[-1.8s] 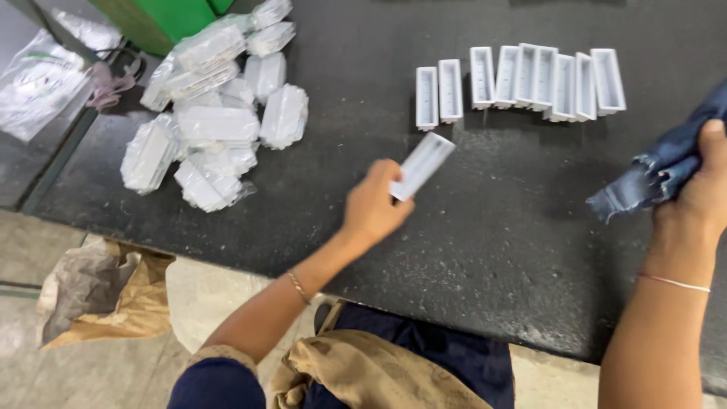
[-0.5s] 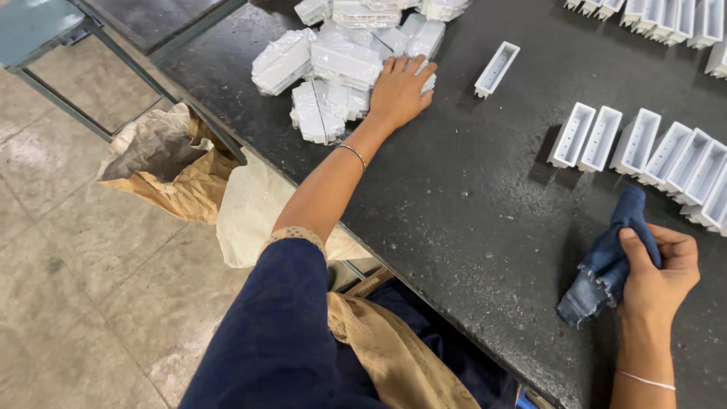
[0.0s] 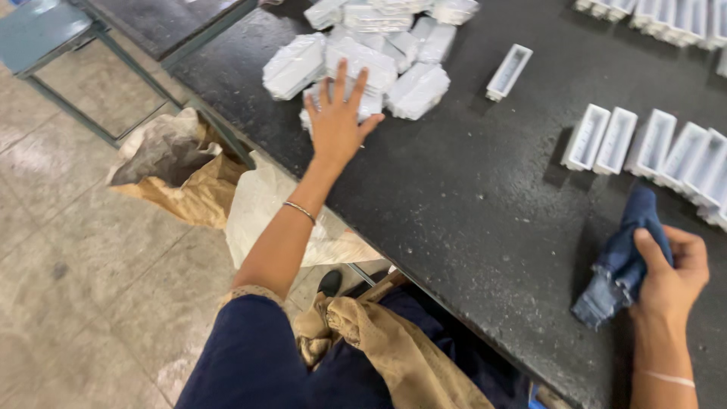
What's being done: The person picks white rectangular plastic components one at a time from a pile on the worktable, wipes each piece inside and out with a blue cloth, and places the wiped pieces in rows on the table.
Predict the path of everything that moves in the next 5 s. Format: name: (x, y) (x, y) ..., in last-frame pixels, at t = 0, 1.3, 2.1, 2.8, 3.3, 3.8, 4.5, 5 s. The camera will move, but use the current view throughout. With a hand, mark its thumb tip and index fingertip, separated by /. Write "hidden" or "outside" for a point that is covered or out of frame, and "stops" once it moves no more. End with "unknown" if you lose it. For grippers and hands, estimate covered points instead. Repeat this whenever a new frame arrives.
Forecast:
blue denim cloth: (620, 259) (586, 224) (566, 247) (588, 241) (615, 252) (622, 252) (565, 234) (554, 225)
white rectangular plastic component: (586, 136) (586, 136) (586, 136) (586, 136) (586, 136) (572, 155) (525, 221) (520, 221)
left hand: (382, 117)/(364, 68) (601, 183)/(592, 192) (599, 200)/(593, 204) (592, 206)/(586, 192) (598, 224)/(583, 215) (565, 198)/(557, 174) (494, 244)/(500, 218) (490, 247)/(494, 203)
right hand: (639, 238)/(654, 240) (633, 202)/(637, 191) (594, 222)/(605, 197) (625, 227)/(606, 220) (684, 217)/(624, 201) (642, 224)/(646, 216) (571, 234)/(573, 210) (557, 240)/(549, 208)

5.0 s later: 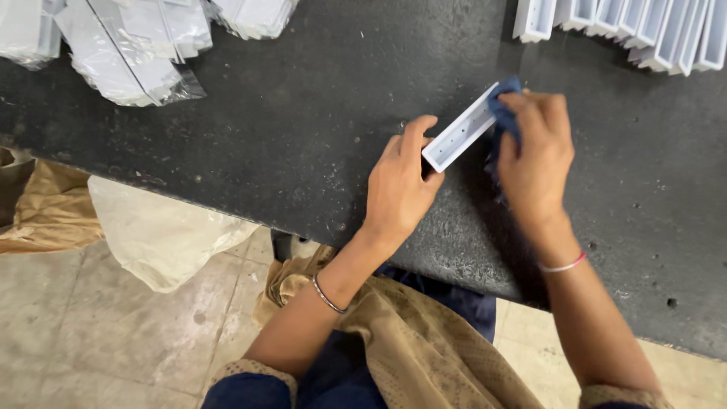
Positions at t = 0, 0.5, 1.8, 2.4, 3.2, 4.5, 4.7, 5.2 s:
blue denim cloth: (503, 123) (510, 127) (499, 137) (478, 173) (503, 152) (547, 95) (540, 103) (457, 157)
white rectangular plastic component: (463, 127) (466, 133) (484, 93) (464, 65) (464, 69) (463, 84) (468, 93) (446, 67)
left hand: (436, 168)/(429, 116) (438, 169)/(432, 125) (499, 33)/(510, 55) (445, 15)/(456, 29) (442, 8)/(457, 25) (470, 33)/(502, 40) (481, 37)/(512, 50) (451, 3)/outside
right hand: (509, 139)/(495, 103) (521, 130)/(519, 101) (515, 135)/(509, 103) (480, 157)/(487, 132) (508, 128)/(520, 103) (556, 68)/(575, 43) (546, 76)/(564, 50) (482, 168)/(456, 152)

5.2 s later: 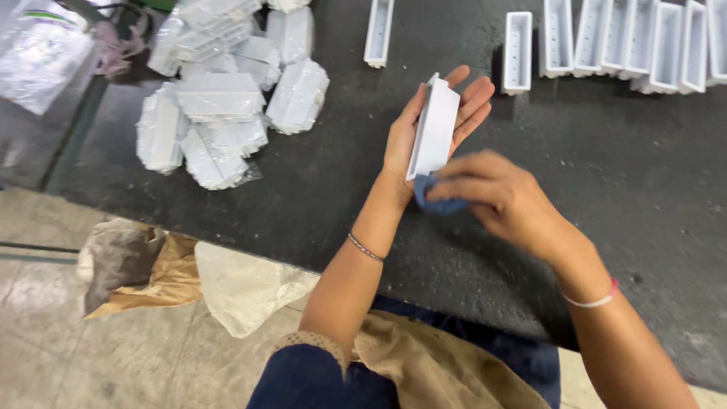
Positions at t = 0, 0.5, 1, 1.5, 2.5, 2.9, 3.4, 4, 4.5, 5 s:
blue denim cloth: (441, 198) (499, 162) (522, 144) (502, 137) (506, 166) (522, 160) (553, 143) (599, 131) (630, 119) (619, 121)
white rectangular plastic component: (434, 127) (423, 120) (444, 127) (475, 147) (376, 114) (395, 90) (427, 51) (409, 21) (402, 25) (402, 25)
white rectangular plastic component: (518, 52) (518, 52) (518, 52) (518, 52) (518, 52) (518, 52) (518, 52) (518, 52) (515, 51) (460, 64)
left hand: (422, 82)/(467, 68) (402, 94)/(438, 89) (424, 89)/(445, 78) (472, 114)/(487, 96) (355, 74)/(382, 58) (372, 83)/(359, 61) (423, 79)/(411, 80) (425, 42)/(407, 34) (518, 88)/(502, 49) (443, 74)/(429, 65)
right hand: (470, 205)/(435, 193) (491, 149)/(494, 126) (521, 121)/(530, 103) (502, 142)/(506, 104) (500, 147)/(498, 119) (518, 137)/(518, 108) (553, 124)/(561, 91) (613, 102)/(632, 74) (656, 89)/(685, 72) (645, 89)/(671, 71)

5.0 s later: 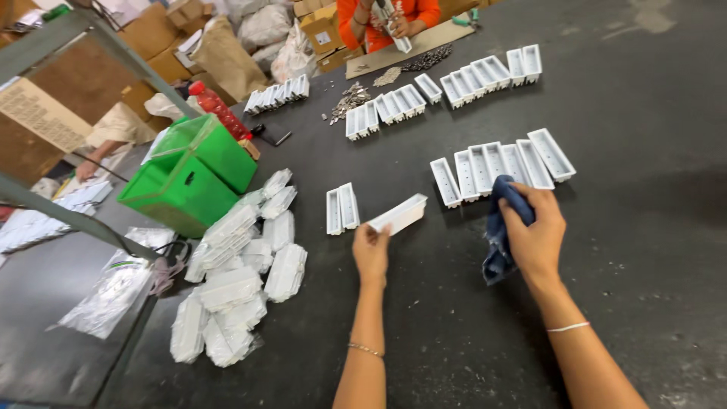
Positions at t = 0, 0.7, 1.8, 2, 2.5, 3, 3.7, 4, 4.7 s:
blue denim cloth: (503, 225) (438, 246) (395, 295) (433, 252) (409, 289) (415, 299) (427, 289) (438, 277) (441, 262)
white rectangular plastic component: (398, 215) (419, 272) (375, 253) (400, 264) (374, 247) (367, 246) (378, 248) (389, 251) (424, 267)
left hand: (386, 225)/(377, 221) (417, 230)/(425, 238) (359, 219)/(376, 223) (393, 224)/(409, 234) (349, 222)/(365, 224) (336, 231)/(346, 228) (344, 226)/(361, 223) (358, 225)/(381, 225) (413, 230)/(419, 237)
right hand: (505, 201)/(514, 186) (443, 246)/(432, 222) (422, 296)/(391, 288) (437, 256)/(420, 237) (407, 289)/(393, 270) (402, 283)/(399, 265) (415, 271)/(418, 256) (431, 255)/(436, 244) (435, 244)/(441, 233)

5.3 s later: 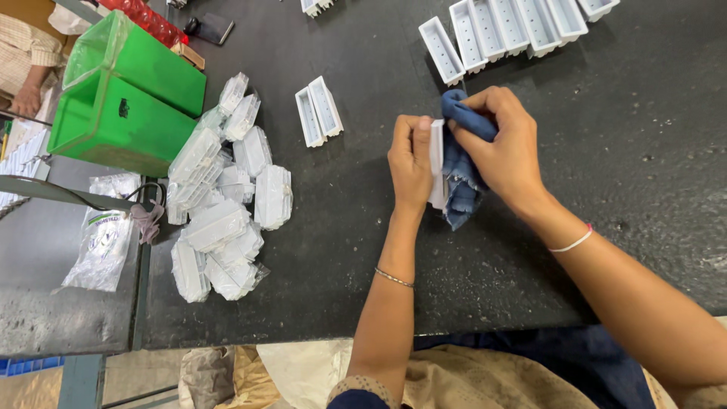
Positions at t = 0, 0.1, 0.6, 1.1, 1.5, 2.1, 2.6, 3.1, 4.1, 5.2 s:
blue denim cloth: (461, 155) (461, 152) (463, 154) (463, 156) (449, 159) (431, 221) (426, 205) (444, 182) (440, 182) (484, 139)
white rectangular plastic component: (437, 164) (433, 162) (423, 156) (436, 158) (434, 167) (360, 165) (383, 138) (400, 149) (358, 129) (343, 85)
left hand: (421, 122)/(428, 131) (411, 117)/(431, 130) (394, 119)/(431, 126) (418, 121)/(444, 104) (396, 119)/(440, 110) (316, 155)/(345, 130) (346, 122)/(369, 105) (360, 119)/(393, 111) (351, 126)/(328, 112) (359, 118)/(358, 95)
right hand: (454, 124)/(464, 109) (460, 119)/(470, 106) (455, 125)/(466, 109) (450, 130)/(455, 107) (440, 155)/(427, 132) (422, 220)/(393, 214) (410, 205)/(395, 191) (427, 170)/(420, 151) (429, 181)/(413, 163) (471, 117)/(471, 94)

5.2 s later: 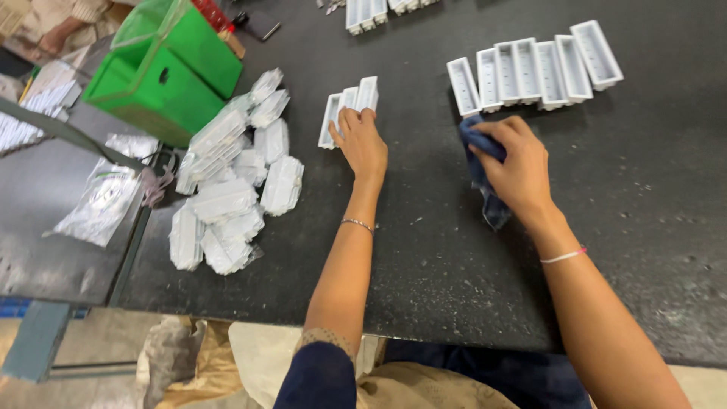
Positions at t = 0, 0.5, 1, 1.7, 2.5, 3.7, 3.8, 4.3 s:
blue denim cloth: (483, 168) (516, 153) (475, 173) (434, 218) (469, 173) (499, 155) (499, 156) (500, 163)
white rectangular plastic component: (463, 86) (460, 101) (440, 175) (451, 164) (452, 172) (454, 164) stops
left hand: (375, 129)/(379, 108) (468, 136)/(454, 124) (438, 204)/(420, 196) (436, 202)/(413, 161) (446, 203)/(420, 155) (434, 195)/(431, 159) stops
right hand: (475, 146)/(478, 127) (515, 122)/(527, 105) (470, 151)/(472, 132) (447, 209)/(427, 189) (468, 154)/(458, 140) (488, 144)/(486, 127) (483, 142)/(479, 125) (488, 151)/(476, 133)

